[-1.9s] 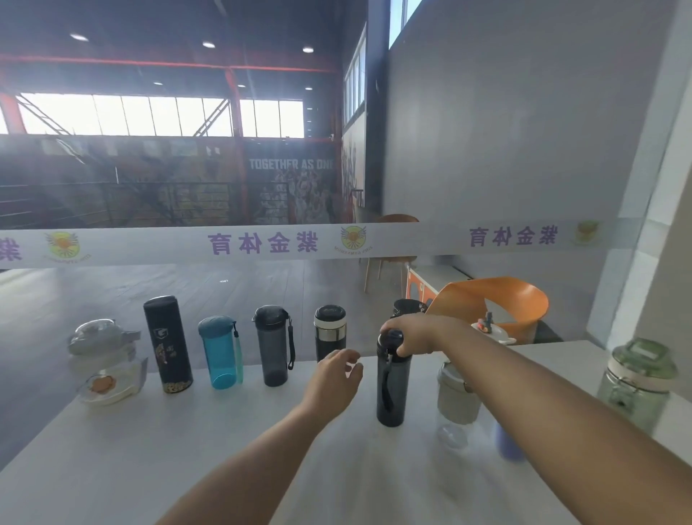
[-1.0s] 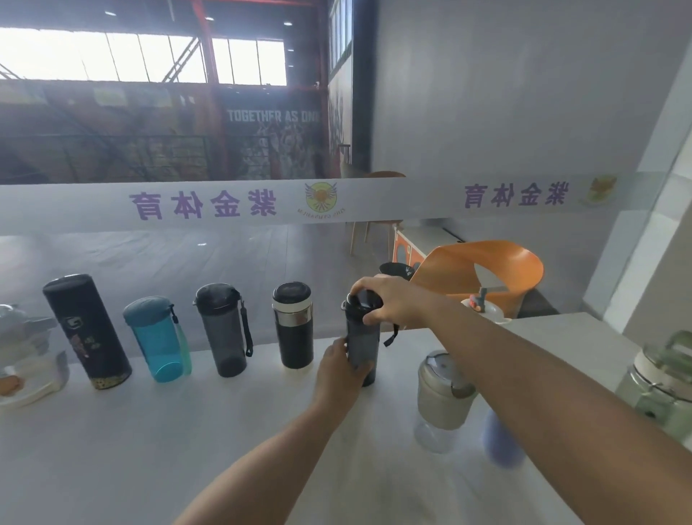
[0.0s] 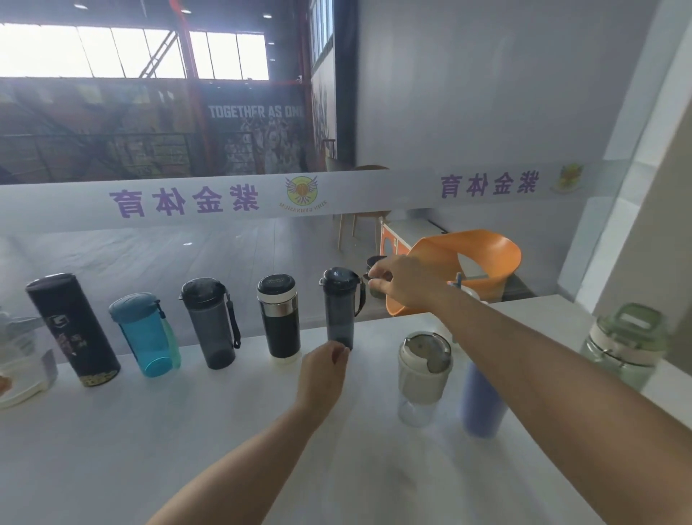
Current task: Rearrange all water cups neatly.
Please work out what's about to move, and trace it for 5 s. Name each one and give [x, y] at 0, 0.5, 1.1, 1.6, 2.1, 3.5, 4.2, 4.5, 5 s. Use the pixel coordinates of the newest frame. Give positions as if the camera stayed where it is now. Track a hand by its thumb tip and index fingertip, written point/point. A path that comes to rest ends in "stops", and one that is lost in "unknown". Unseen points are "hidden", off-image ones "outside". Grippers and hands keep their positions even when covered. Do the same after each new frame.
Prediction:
clear cup with beige sleeve: [423, 377] [421, 374] [409, 346] [398, 322] [396, 309] stops
blue tumbler with white lid: [483, 397] [483, 397] [483, 397] [483, 397] [483, 397] [505, 385] [540, 358] [556, 340] [563, 333]
green translucent bottle: [620, 355] [620, 355] [620, 355] [620, 355] [620, 355] [620, 355] [608, 362] [632, 342] [633, 337]
left hand: [343, 348]/[346, 353] [428, 403]/[404, 358] [423, 364]/[392, 328] [404, 343]/[384, 315] [401, 329]/[382, 305] [530, 414]/[491, 361] [564, 383]/[525, 337] [573, 360]/[537, 322] [564, 362]/[532, 324]
right hand: [371, 281]/[370, 275] [418, 371]/[408, 329] [384, 330]/[407, 312] [404, 324]/[388, 292] [401, 309]/[384, 277] [593, 331]/[640, 256] [581, 401]/[620, 372] [599, 372]/[644, 348] [605, 381]/[635, 359]

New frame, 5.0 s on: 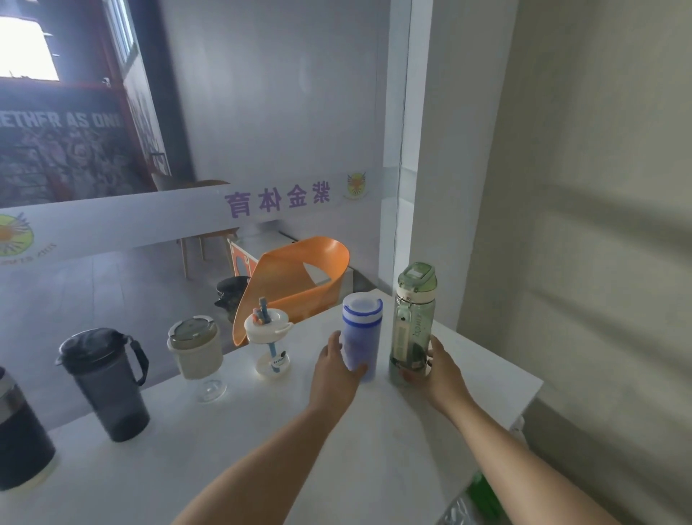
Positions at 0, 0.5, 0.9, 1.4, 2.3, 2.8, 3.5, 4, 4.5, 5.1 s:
clear cup with beige sleeve: [200, 357] [200, 357] [206, 337] [208, 338] [200, 357] stops
blue tumbler with white lid: [361, 334] [362, 335] [362, 335] [362, 335] [362, 335] [356, 327] [345, 327] [331, 330] [329, 325] [309, 306]
green translucent bottle: [412, 323] [412, 325] [412, 325] [412, 325] [412, 325] [406, 313] [403, 306] stops
left hand: [366, 362]/[338, 332] [298, 380]/[296, 367] [212, 357]/[203, 325] [213, 352]/[199, 325] [363, 359]/[331, 332] [371, 360]/[345, 338] [335, 388]/[327, 377] [308, 409]/[310, 398] [298, 405]/[303, 389] [300, 405]/[303, 391]
right hand: [396, 371]/[417, 341] [312, 383]/[324, 369] [245, 347]/[271, 305] [249, 340]/[269, 297] [406, 359]/[447, 323] [393, 357]/[412, 330] [342, 359]/[371, 322] [321, 364]/[346, 325] [316, 361]/[334, 338] [295, 339]/[318, 320]

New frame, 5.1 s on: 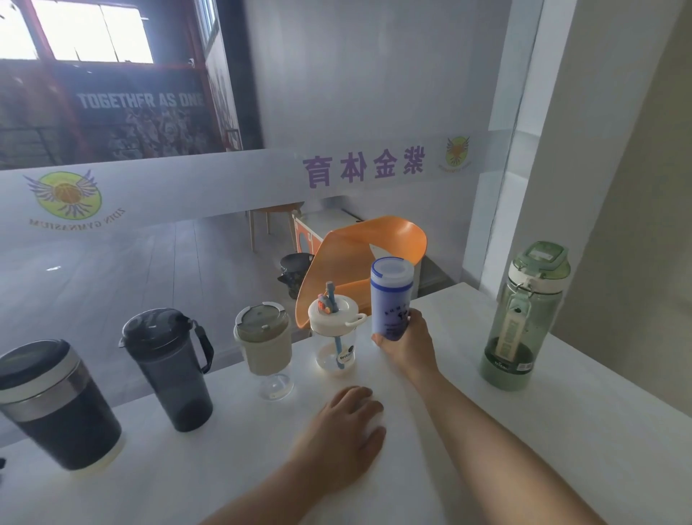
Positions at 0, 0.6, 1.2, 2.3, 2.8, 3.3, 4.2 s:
green translucent bottle: [523, 316] [523, 316] [514, 311] [509, 313] [478, 295] [452, 278] [450, 276]
left hand: [380, 425]/[382, 405] [419, 429]/[414, 408] [447, 429]/[443, 407] stops
right hand: [371, 337]/[398, 316] [471, 371]/[486, 383] [484, 361]/[511, 334] [478, 364]/[503, 344] [458, 344]/[476, 321] [427, 322]/[457, 305] [431, 326]/[445, 298]

